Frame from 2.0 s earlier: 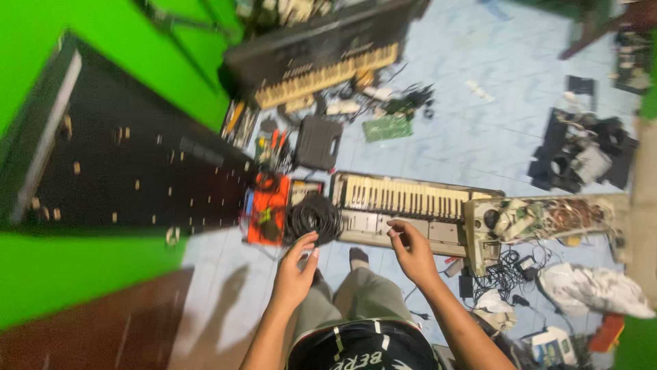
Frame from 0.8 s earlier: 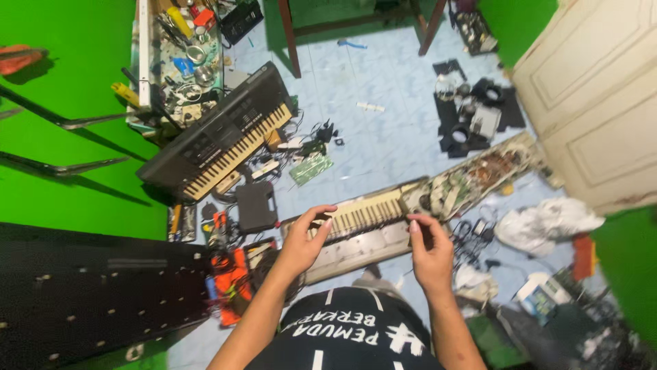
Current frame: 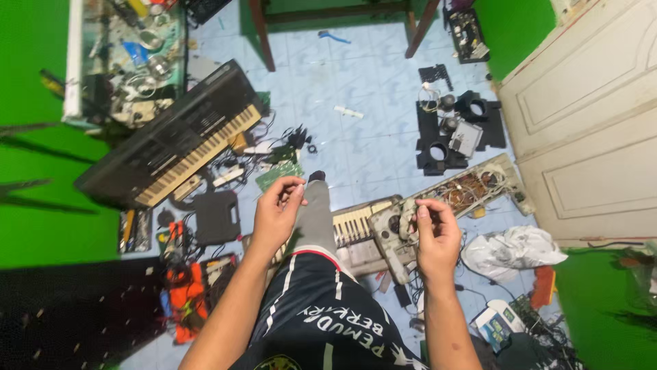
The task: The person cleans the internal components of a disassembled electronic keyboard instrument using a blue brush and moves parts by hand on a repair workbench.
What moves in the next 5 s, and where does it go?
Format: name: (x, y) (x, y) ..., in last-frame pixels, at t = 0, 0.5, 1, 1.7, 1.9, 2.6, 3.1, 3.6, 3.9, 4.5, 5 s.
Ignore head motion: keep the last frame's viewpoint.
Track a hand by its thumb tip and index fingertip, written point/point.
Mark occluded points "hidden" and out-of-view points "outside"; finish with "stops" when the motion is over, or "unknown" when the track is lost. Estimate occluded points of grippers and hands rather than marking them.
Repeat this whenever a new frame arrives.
left hand: (300, 190)/(302, 185) (341, 105)/(343, 106) (357, 70)/(360, 60) (376, 19)/(373, 14) (372, 17)/(368, 8) (354, 67)/(348, 49) (356, 73)/(348, 67) (362, 90)/(357, 78) (361, 89)/(356, 80) (361, 96)/(357, 90) (360, 99)/(355, 91)
right hand: (420, 211)/(418, 205) (433, 140)/(429, 137) (441, 71)/(437, 71) (441, 10)/(434, 15) (420, 14)/(417, 14) (376, 48)/(375, 41) (374, 63)/(374, 60) (376, 75)/(375, 73) (373, 82)/(372, 79) (368, 94)/(368, 93) (367, 97)/(366, 94)

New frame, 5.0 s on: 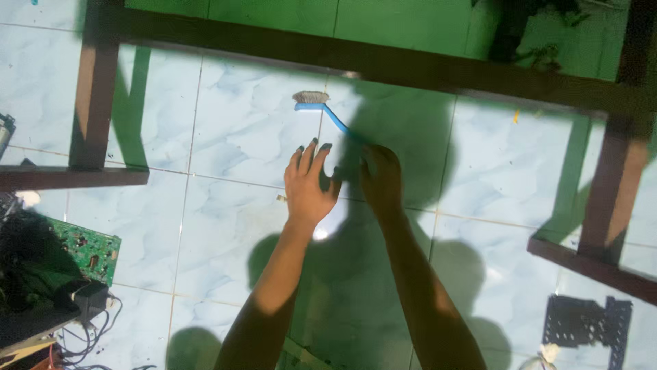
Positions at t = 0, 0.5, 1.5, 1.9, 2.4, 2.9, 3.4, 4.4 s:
blue cleaning brush: (336, 120) (333, 143) outside hidden hidden hidden hidden hidden
left hand: (335, 178)/(327, 148) (341, 168)/(340, 148) outside unknown
right hand: (364, 161)/(366, 148) (362, 178)/(362, 165) outside outside unknown

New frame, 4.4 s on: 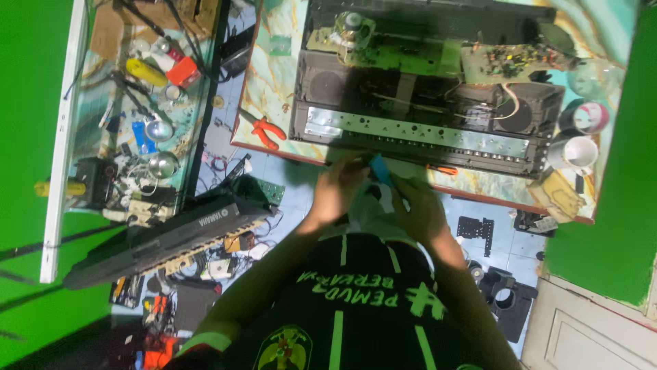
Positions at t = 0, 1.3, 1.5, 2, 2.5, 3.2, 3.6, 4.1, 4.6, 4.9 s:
blue cleaning brush: (387, 179) (400, 177) (378, 178) (393, 170) (382, 169) (365, 182) (388, 182) (401, 190) (380, 183) (383, 184)
left hand: (365, 172)/(359, 151) (334, 173)/(336, 146) (333, 175)/(334, 146) (325, 175)/(329, 137) (326, 178)/(331, 138) (313, 157)/(327, 145) (325, 171)/(331, 148) (311, 159)/(329, 149) (325, 167)/(339, 148) (337, 190)/(336, 150)
right hand: (393, 191)/(391, 173) (394, 183)/(381, 166) (372, 185)/(360, 169) (372, 185)/(364, 165) (379, 190)/(367, 168) (370, 197)/(353, 176) (382, 205)/(372, 185) (381, 196)/(373, 175) (380, 200)/(369, 177) (378, 193)/(366, 180)

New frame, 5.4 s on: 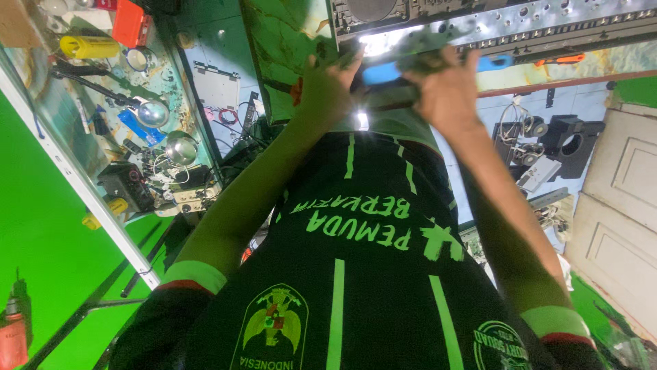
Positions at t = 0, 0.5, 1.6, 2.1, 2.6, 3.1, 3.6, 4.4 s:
blue cleaning brush: (435, 68) (456, 64) (420, 62) (428, 56) (425, 69) (433, 49) (450, 58) (453, 50)
left hand: (372, 91)/(357, 54) (374, 96)/(365, 49) (360, 89)/(345, 28) (361, 94)/(348, 33) (360, 97)/(351, 33) (363, 98)/(354, 34) (372, 92)/(356, 34) (363, 88)/(346, 56)
right hand: (427, 108)/(416, 72) (430, 100)/(421, 67) (409, 81)/(397, 62) (409, 81)/(402, 62) (422, 80)/(413, 54) (416, 89)/(409, 67) (425, 88)/(415, 57) (441, 67)/(429, 59)

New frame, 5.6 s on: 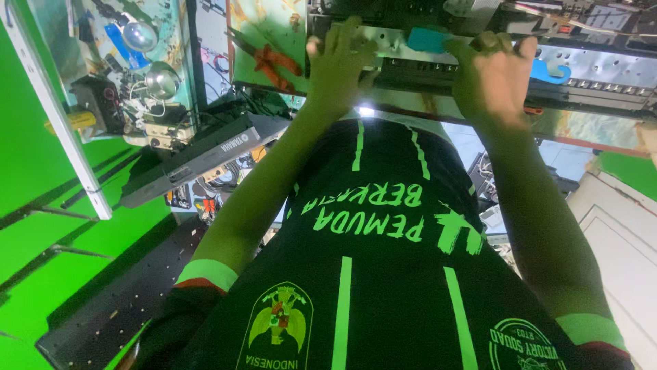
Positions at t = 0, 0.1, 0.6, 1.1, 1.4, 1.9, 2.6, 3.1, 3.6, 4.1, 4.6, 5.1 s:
blue cleaning brush: (487, 56) (485, 54) (475, 64) (454, 59) (450, 63) (469, 52) (446, 58) (444, 46) (465, 43) (474, 47) (463, 43) (481, 43)
left hand: (378, 71)/(374, 43) (378, 76)/(377, 51) (373, 59)/(369, 38) (366, 62)/(373, 36) (367, 60)/(370, 35) (364, 62)/(366, 38) (362, 60)/(370, 24) (343, 42)/(348, 29) (356, 34)/(353, 25) (381, 59)/(386, 24) (394, 60)/(390, 26) (381, 49)/(383, 23)
right hand: (445, 70)/(436, 54) (462, 64)/(456, 43) (455, 69)/(436, 48) (446, 68)/(435, 50) (437, 66)/(437, 58) (445, 66)/(432, 52) (434, 62)/(436, 49) (408, 71)/(410, 32) (441, 71)/(444, 70) (462, 58)/(461, 34) (458, 48)/(447, 27) (456, 52)/(444, 37)

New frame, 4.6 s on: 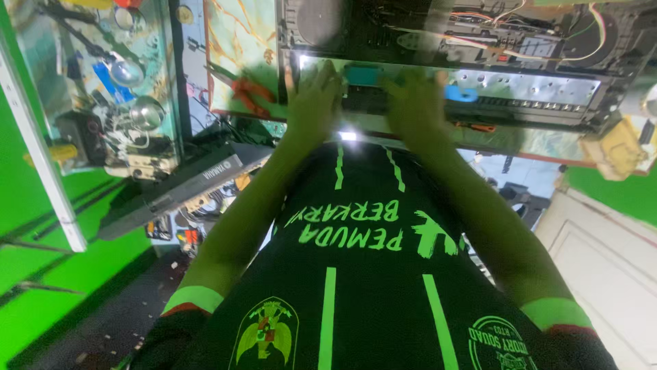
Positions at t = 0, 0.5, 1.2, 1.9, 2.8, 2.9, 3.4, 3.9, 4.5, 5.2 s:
blue cleaning brush: (410, 84) (426, 84) (421, 90) (415, 86) (395, 78) (423, 78) (413, 84) (432, 91) (421, 80) (417, 91)
left hand: (348, 99)/(342, 70) (337, 89)/(337, 67) (324, 90)/(332, 81) (325, 92)/(327, 71) (329, 91)/(325, 76) (329, 88)/(325, 69) (323, 86)/(324, 78) (327, 91)/(331, 76) (361, 89)/(353, 54) (350, 96)/(350, 66)
right hand: (406, 88)/(394, 70) (405, 91)/(393, 78) (393, 115)/(386, 81) (394, 93)/(385, 68) (408, 84)/(401, 70) (407, 89)/(399, 76) (401, 96)/(393, 74) (403, 84)/(394, 76) (418, 91)/(396, 67) (413, 102)/(390, 84)

